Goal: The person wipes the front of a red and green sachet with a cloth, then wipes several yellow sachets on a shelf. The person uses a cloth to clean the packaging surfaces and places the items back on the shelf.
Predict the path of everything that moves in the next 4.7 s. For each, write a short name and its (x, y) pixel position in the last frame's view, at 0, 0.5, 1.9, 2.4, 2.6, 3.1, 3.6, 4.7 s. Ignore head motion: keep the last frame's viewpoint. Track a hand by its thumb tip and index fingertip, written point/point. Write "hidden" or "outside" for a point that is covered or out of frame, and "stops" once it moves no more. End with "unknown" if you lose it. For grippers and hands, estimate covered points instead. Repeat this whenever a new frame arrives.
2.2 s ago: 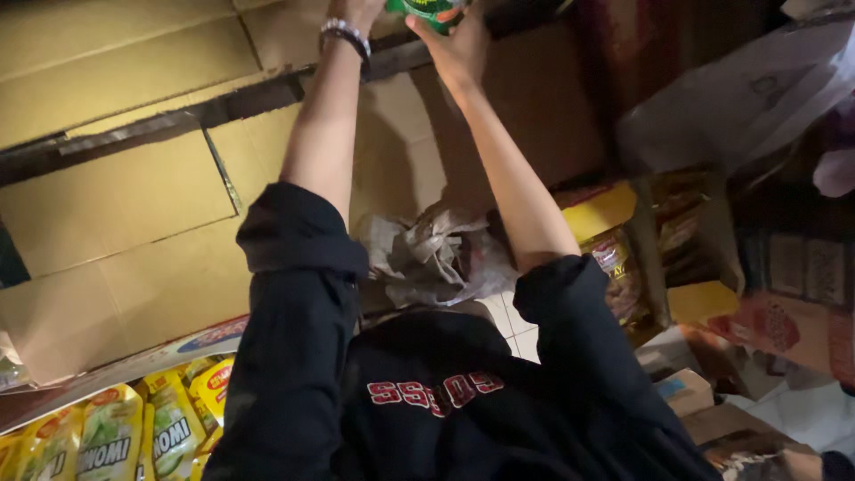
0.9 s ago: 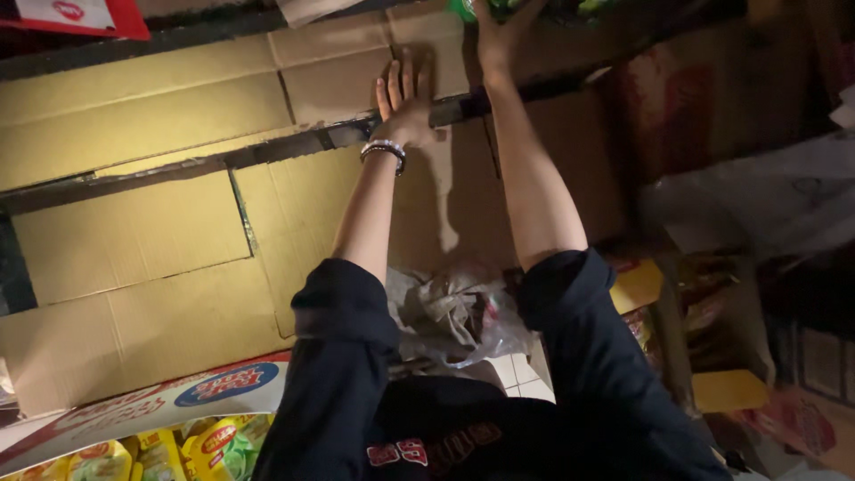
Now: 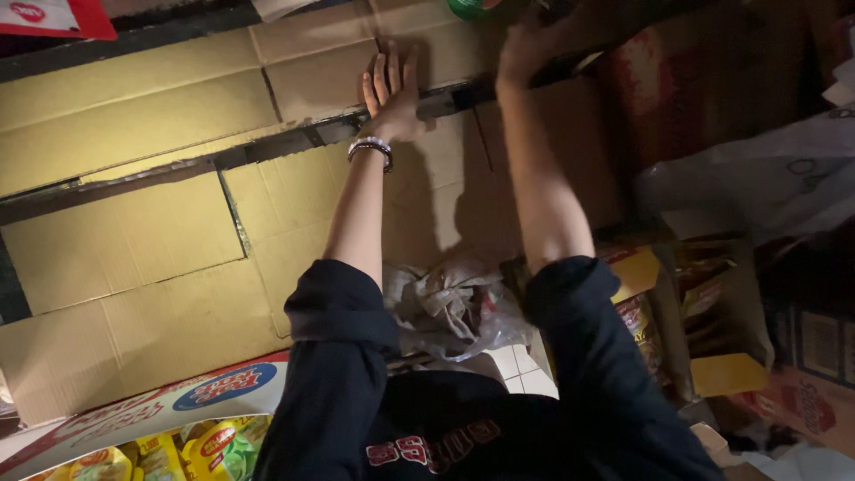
left hand: (435, 130)/(409, 51) (435, 129)/(412, 49) (426, 188)/(430, 154) (424, 249)/(415, 227) (425, 259)/(409, 237) (407, 347)/(390, 320) (277, 475)/(247, 460) outside
right hand: (533, 12)/outside (561, 8)/(569, 7) (398, 244)/(411, 204) (409, 231)/(418, 202) (407, 239)/(402, 214) (380, 262)/(376, 239) (315, 375)/(292, 351) outside

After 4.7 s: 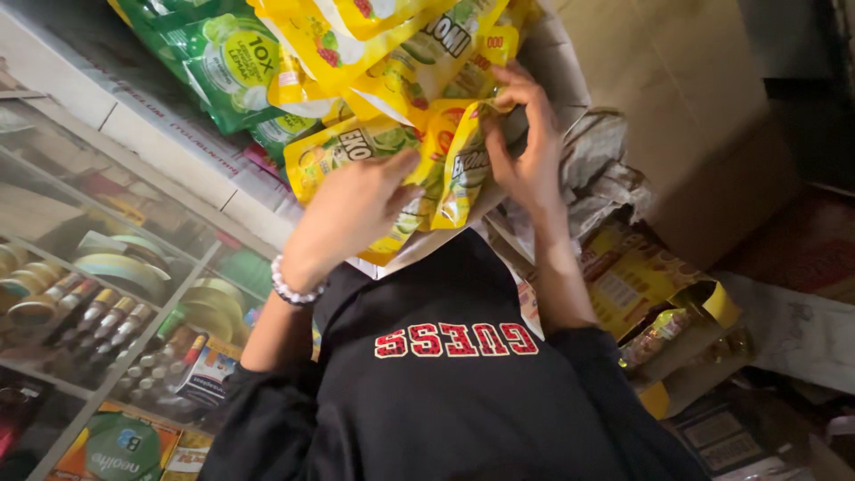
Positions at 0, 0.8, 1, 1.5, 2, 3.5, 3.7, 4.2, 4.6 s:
red and green Lifebuoy sachets: (359, 225) (359, 225) (359, 225) (359, 225) (354, 234) (439, 101) (437, 110) (489, 133) (560, 157)
yellow Ekonomi sachet: (417, 180) (468, 125) (490, 124) stops
yellow Ekonomi sachet: (468, 163) (528, 122) stops
yellow Ekonomi sachet: (341, 150) (341, 150) (341, 150) (360, 182) (358, 168) (329, 155) stops
left hand: (416, 193)/(411, 160) (447, 121)/(448, 93) (391, 130)/(386, 124) (344, 185)/(328, 161) (332, 142)/(322, 116) (385, 88)/(448, 74) (425, 131)/(445, 87) (475, 163)/(480, 103) (539, 153)/(548, 120)
right hand: (495, 117)/(504, 104) (440, 193)/(447, 176) (409, 243)/(401, 239) (374, 250)/(335, 237) (388, 233)/(368, 224) (454, 238)/(459, 219) (469, 252)/(468, 225) (544, 242)/(574, 173) (601, 236)/(592, 155)

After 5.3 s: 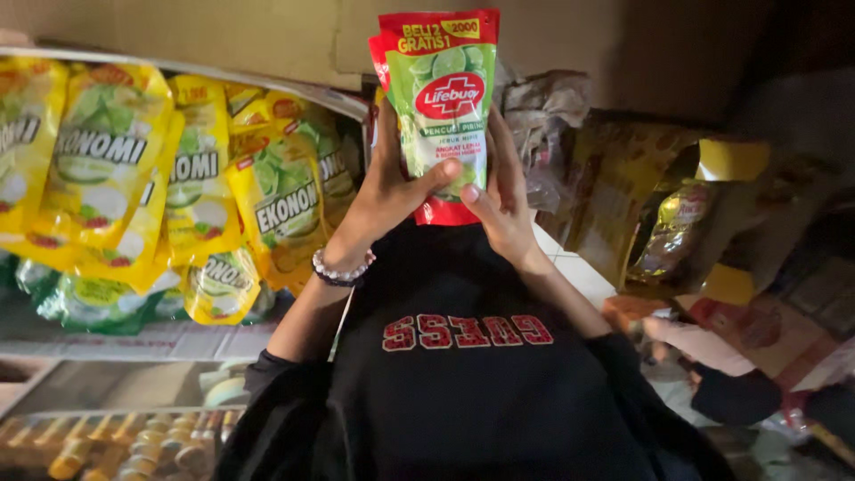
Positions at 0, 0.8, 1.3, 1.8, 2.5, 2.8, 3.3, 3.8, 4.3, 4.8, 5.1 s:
red and green Lifebuoy sachets: (444, 115) (468, 45) (502, 13) (451, 80) (452, 49) (445, 76) (448, 70) (461, 2) (470, 34) (461, 57) (466, 56)
grey-brown cloth: (548, 114) (548, 114) (551, 83) outside outside outside outside (508, 55) (579, 11) outside outside
left hand: (457, 162)/(414, 84) (503, 65)/(466, 20) (515, 29)/(486, 10) (465, 53)/(461, 32) (459, 63)/(460, 54) (456, 61)/(451, 50) (402, 12)/(436, 16) (437, 32)/(442, 34) (462, 47)/(453, 35) (459, 49)/(450, 31) (465, 45)/(455, 28)
right hand: (465, 192)/(490, 108) (496, 81)/(504, 55) (577, 86)/(583, 72) (482, 57)/(496, 30) (469, 52)/(464, 22) (455, 29)/outside (453, 40)/(453, 29) (480, 132)/(478, 123) (539, 65)/(540, 51) outside outside

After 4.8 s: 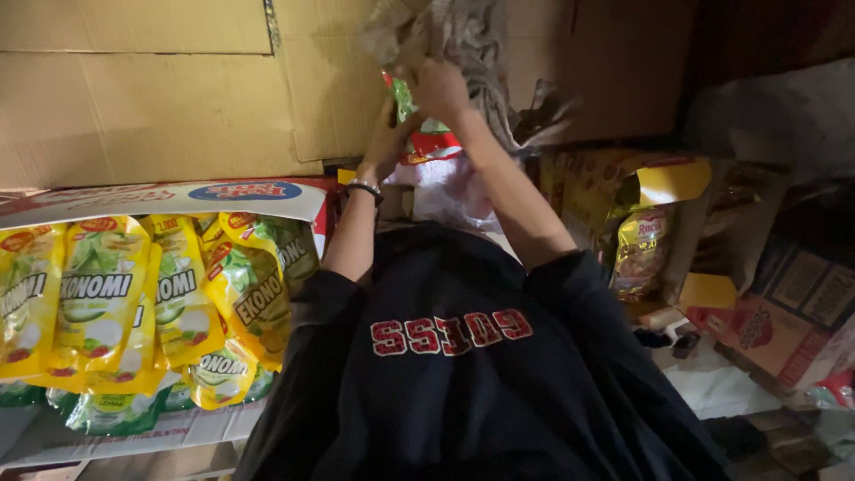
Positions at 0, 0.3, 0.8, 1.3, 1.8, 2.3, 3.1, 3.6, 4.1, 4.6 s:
red and green Lifebuoy sachets: (422, 120) (427, 119) (426, 62) (422, 69) (460, 51) (456, 49) (474, 55) (462, 51) (466, 54) (477, 63)
grey-brown cloth: (470, 60) (468, 59) (469, 102) (487, 123) (541, 122) (536, 126) (519, 144) (504, 151) (525, 143) (543, 127)
left hand: (418, 116)/(410, 99) (422, 112)/(413, 96) (404, 119)/(411, 110) (412, 94)/(425, 87) (487, 86)/(450, 46) (498, 107)/(428, 44) (507, 114)/(452, 48) (489, 98)/(441, 38) (491, 103)/(455, 45) (510, 127)/(464, 54)
right hand: (403, 75)/(411, 65) (405, 74)/(411, 67) (434, 159)/(432, 146) (472, 172)/(475, 159) (489, 156)/(489, 139) (497, 153)/(480, 146) (481, 172)/(468, 182) (480, 174)/(474, 159) (499, 168)/(493, 148) (515, 136)/(518, 109)

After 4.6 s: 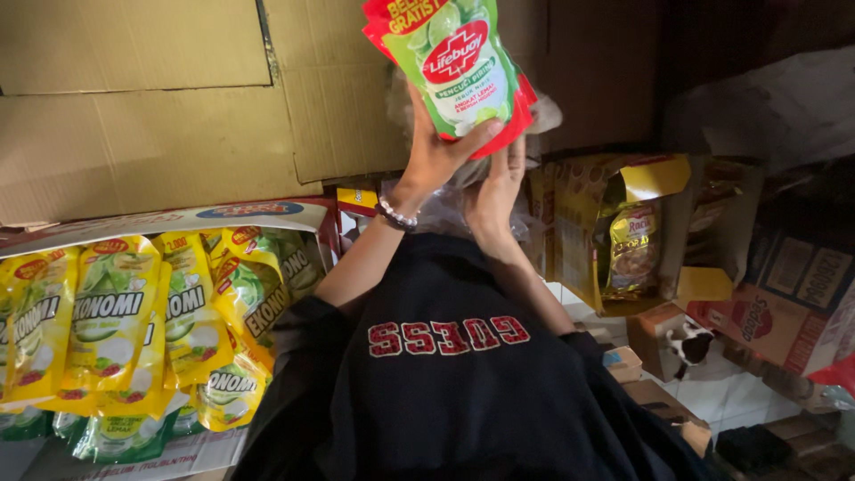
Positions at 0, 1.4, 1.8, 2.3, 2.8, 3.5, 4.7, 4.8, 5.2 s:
red and green Lifebuoy sachets: (457, 69) (494, 90) (497, 100) (503, 107) (493, 93) (496, 80) (450, 107) (442, 110) (457, 114)
grey-brown cloth: (524, 123) (568, 99) (564, 39) (553, 32) (549, 67) (544, 116) (499, 52) (493, 53) (506, 52)
left hand: (492, 126)/(445, 63) (500, 134)/(477, 62) (505, 146)/(490, 73) (508, 154)/(501, 86) (491, 128)/(478, 68) (471, 94)/(453, 34) (412, 89)/(463, 87) (412, 89)/(447, 75) (457, 132)/(466, 110)
right hand: (499, 136)/(501, 111) (543, 133)/(546, 114) (546, 63)/(537, 57) (545, 39)/(548, 41) (548, 105)/(506, 90) (490, 144)/(526, 95) (491, 86)/(493, 39) (475, 100)/(466, 51) (501, 72)/(494, 46)

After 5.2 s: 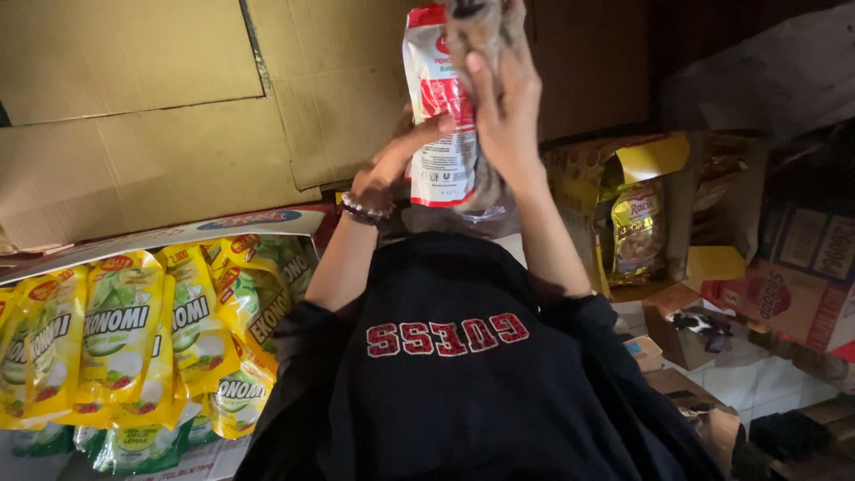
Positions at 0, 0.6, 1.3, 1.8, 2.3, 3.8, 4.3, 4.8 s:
red and green Lifebuoy sachets: (441, 107) (447, 172) (447, 111) (448, 114) (396, 80) (389, 66) (387, 52) (411, 65)
grey-brown cloth: (481, 40) (447, 58) (555, 56) (543, 35) (457, 83) (489, 95) (456, 129) (526, 83)
left hand: (440, 124)/(451, 103) (453, 145)/(454, 110) (445, 141)/(456, 106) (435, 138)/(465, 125) (396, 98)/(416, 82) (382, 70)/(411, 23) (385, 60)/(401, 14) (390, 53)/(439, 30)
right hand: (477, 60)/(469, 35) (435, 109)/(446, 73) (606, 20)/outside (559, 28)/outside (460, 121)/(458, 109) (479, 120)/(482, 104) (421, 169)/(423, 162) (551, 86)/(546, 80)

